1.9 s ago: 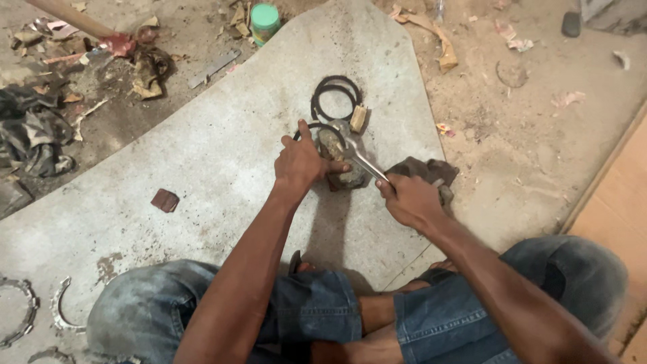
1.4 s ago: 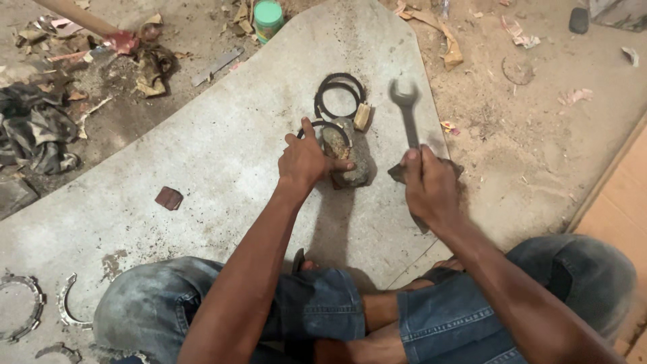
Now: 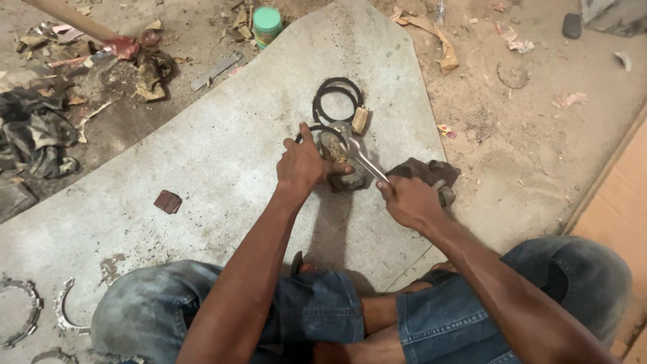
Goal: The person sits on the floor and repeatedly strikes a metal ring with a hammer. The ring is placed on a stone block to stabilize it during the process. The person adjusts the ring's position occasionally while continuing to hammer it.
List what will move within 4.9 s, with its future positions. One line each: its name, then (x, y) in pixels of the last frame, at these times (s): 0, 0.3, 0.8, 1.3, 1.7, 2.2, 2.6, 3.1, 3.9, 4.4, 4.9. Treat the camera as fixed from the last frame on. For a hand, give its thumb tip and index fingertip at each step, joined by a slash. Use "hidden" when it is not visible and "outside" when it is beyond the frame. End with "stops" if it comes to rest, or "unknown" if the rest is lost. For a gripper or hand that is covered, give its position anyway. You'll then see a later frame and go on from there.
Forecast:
steel open-end wrench: (374, 170) (374, 170) (403, 141) (378, 163) (392, 142) (372, 175) (375, 159) (373, 166) (398, 142) (378, 164) (373, 172)
right hand: (375, 179)/(386, 189) (380, 184)/(387, 189) (405, 160)/(403, 175) (389, 181)/(397, 195) (400, 163)/(404, 179) (377, 184)/(387, 193) (391, 180)/(394, 185) (380, 181)/(387, 185) (402, 165)/(402, 181) (390, 180)/(400, 196) (376, 183)/(395, 199)

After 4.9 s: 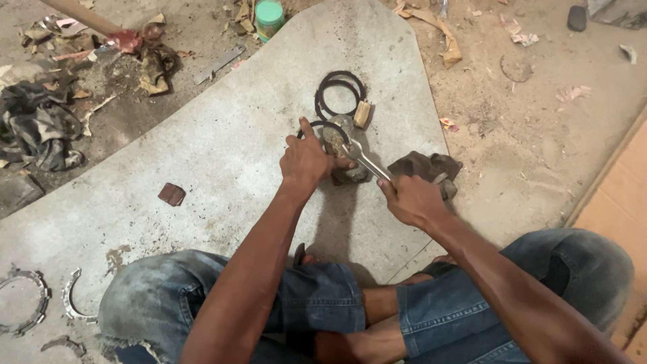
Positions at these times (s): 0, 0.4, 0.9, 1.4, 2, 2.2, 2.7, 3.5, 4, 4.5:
steel open-end wrench: (374, 168) (375, 155) (373, 168) (393, 127) (384, 145) (421, 118) (386, 153) (397, 123) (370, 159) (395, 127)
right hand: (377, 178)/(396, 195) (385, 172)/(396, 186) (376, 178)/(390, 191) (403, 147)/(398, 156) (400, 164)/(401, 167) (416, 146)/(407, 164) (393, 171)/(398, 174) (403, 144)/(403, 161) (380, 177)/(387, 185) (400, 148)/(405, 162)

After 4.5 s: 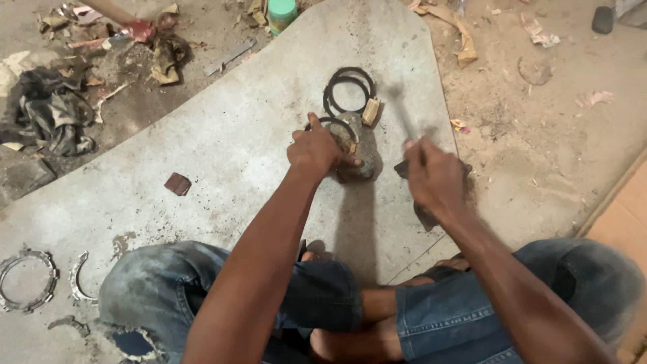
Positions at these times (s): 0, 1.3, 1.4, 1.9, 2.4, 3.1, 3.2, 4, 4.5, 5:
steel open-end wrench: (406, 124) (383, 147) (416, 114) (380, 154) (405, 125) (414, 122) (383, 153) (393, 137) (377, 157) (398, 135)
right hand: (411, 146)/(416, 161) (396, 167)/(397, 171) (418, 137)/(413, 151) (388, 171)/(397, 182) (412, 147)/(417, 167) (415, 146)/(413, 161) (392, 170)/(396, 173) (402, 155)/(404, 172) (388, 170)/(398, 187) (405, 153)/(408, 168)

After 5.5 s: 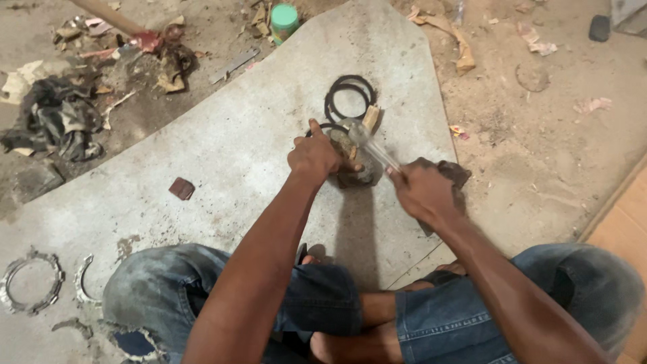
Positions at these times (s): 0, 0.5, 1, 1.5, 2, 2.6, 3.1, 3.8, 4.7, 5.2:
steel open-end wrench: (380, 154) (377, 167) (380, 159) (385, 153) (377, 155) (387, 147) (383, 156) (375, 157) stops
right hand: (391, 172)/(399, 187) (384, 179)/(398, 193) (390, 177)/(399, 193) (391, 169)/(402, 184) (387, 174)/(401, 189) (394, 164)/(405, 187) (391, 168)/(411, 182) (386, 163)/(407, 175) (385, 165)/(405, 180) (383, 163)/(403, 180)

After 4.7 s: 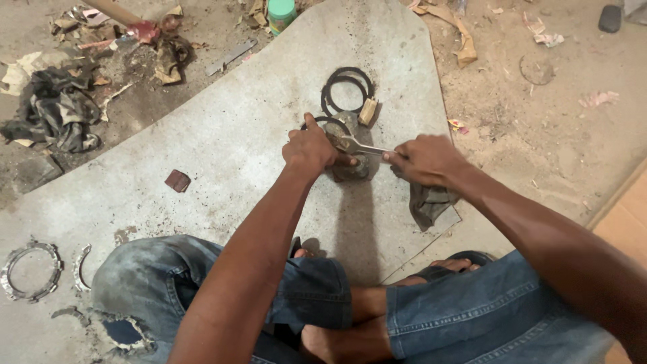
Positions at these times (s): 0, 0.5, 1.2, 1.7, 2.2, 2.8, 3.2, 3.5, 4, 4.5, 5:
steel open-end wrench: (371, 150) (374, 149) (380, 134) (375, 137) (378, 139) (408, 87) (375, 141) (412, 89) (381, 138) (409, 90) (379, 149)
right hand: (386, 157)/(406, 172) (384, 154)/(404, 172) (391, 145)/(399, 158) (389, 142)/(401, 153) (392, 146)/(402, 159) (410, 108)/(412, 127) (395, 141)/(403, 156) (416, 112)/(415, 135) (400, 152)/(412, 166) (417, 116)/(412, 136) (393, 158)/(405, 169)

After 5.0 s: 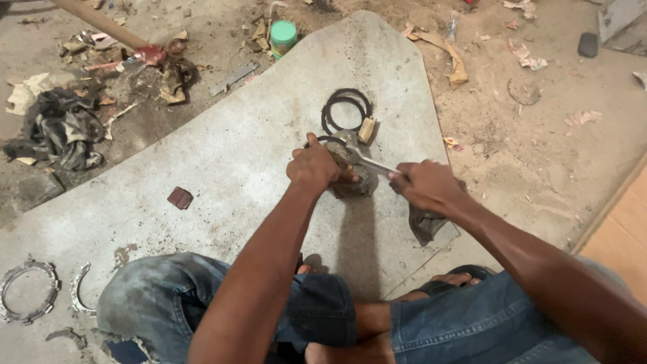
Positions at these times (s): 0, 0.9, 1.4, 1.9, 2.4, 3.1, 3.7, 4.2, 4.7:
steel open-end wrench: (376, 165) (391, 134) (384, 148) (389, 153) (387, 137) (397, 130) (394, 135) (371, 162) (387, 141)
right hand: (390, 174)/(401, 184) (398, 151)/(402, 168) (398, 162)/(403, 174) (395, 156)/(393, 166) (396, 155)/(403, 173) (400, 150)/(402, 168) (399, 154)/(401, 174) (382, 177)/(393, 193) (392, 161)/(396, 175)

